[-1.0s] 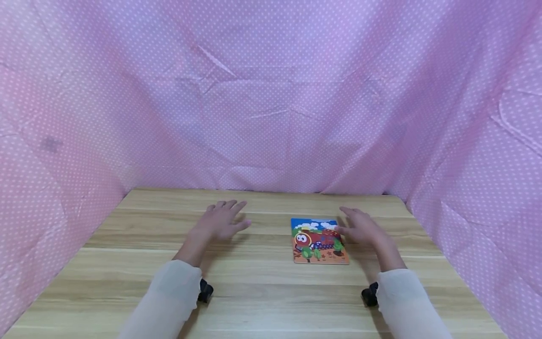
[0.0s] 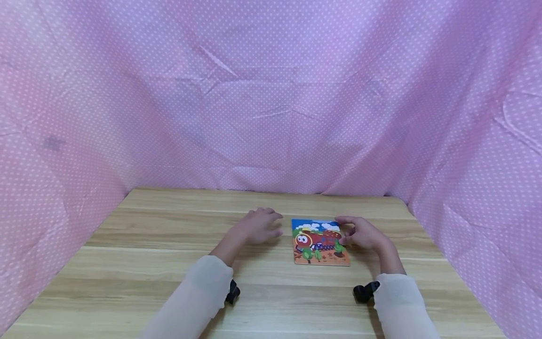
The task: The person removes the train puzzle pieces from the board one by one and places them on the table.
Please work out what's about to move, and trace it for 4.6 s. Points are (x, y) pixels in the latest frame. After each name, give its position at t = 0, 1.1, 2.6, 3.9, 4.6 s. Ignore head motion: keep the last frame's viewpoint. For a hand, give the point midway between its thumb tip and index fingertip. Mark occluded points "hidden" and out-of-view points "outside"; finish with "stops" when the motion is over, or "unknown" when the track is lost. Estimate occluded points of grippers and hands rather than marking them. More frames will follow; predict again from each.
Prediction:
left hand: (281, 226) (302, 232) stops
right hand: (337, 231) (337, 235) (337, 236) (336, 236) (325, 234)

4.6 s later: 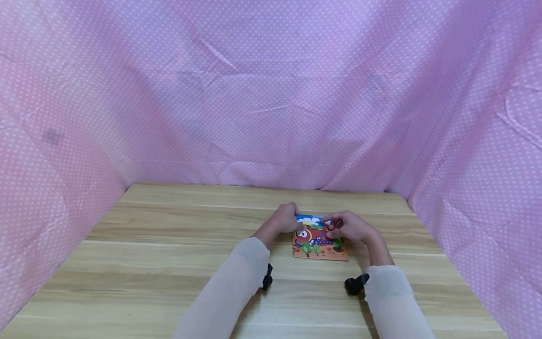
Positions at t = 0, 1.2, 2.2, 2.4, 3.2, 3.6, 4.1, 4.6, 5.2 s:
corner puzzle piece with sky, cloud and green patch: (302, 222) (303, 221) (278, 210) (268, 209) (226, 209) (213, 212) (212, 216) stops
left hand: (301, 223) (302, 220) (272, 207) (262, 205) (219, 207) (206, 209) (203, 215) (203, 215) (221, 205)

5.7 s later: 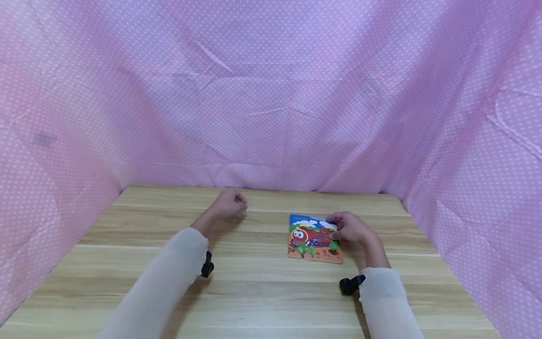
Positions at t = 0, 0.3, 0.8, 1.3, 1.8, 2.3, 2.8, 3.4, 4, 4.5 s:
blue edge puzzle piece with white cloud: (312, 223) (312, 223) (312, 223) (312, 223) (312, 223) (313, 223) (313, 223) (313, 222) (298, 218) (276, 211)
left hand: (243, 207) (261, 209) (289, 216) (302, 225) (304, 229) (305, 230) (305, 228) (305, 225) (288, 217) (266, 211)

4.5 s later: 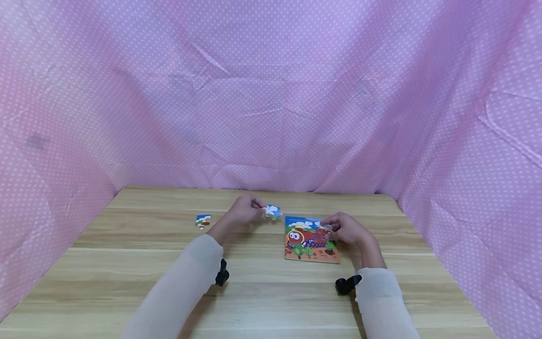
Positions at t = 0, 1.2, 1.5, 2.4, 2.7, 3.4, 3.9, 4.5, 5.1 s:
blue edge puzzle piece with white cloud: (273, 212) (239, 207) (231, 213) (223, 217) stops
left hand: (262, 212) (226, 209) (217, 215) (208, 219) (210, 219) (234, 214) (259, 217) (291, 216) (314, 226)

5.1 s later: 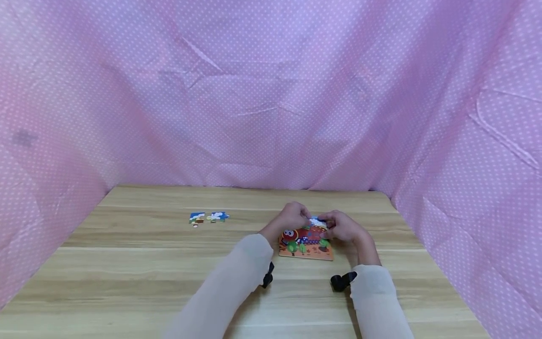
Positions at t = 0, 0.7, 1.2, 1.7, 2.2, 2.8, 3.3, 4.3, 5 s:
corner puzzle piece with cloud and red train part: (318, 224) (318, 224) (319, 224) (319, 224) (318, 223) (305, 216) (285, 210) (243, 210) (239, 215)
left hand: (310, 224) (312, 231) (313, 231) (312, 232) (311, 230) (300, 222) (280, 216) (237, 215) (233, 223)

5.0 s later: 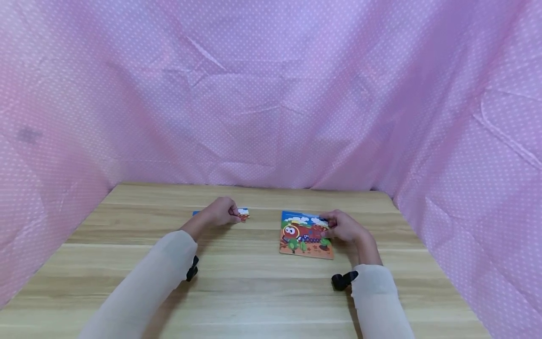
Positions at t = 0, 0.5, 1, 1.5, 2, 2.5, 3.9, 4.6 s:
left hand: (235, 221) (245, 219) (271, 224) (290, 232) (289, 234) (288, 235) (288, 232) (281, 227)

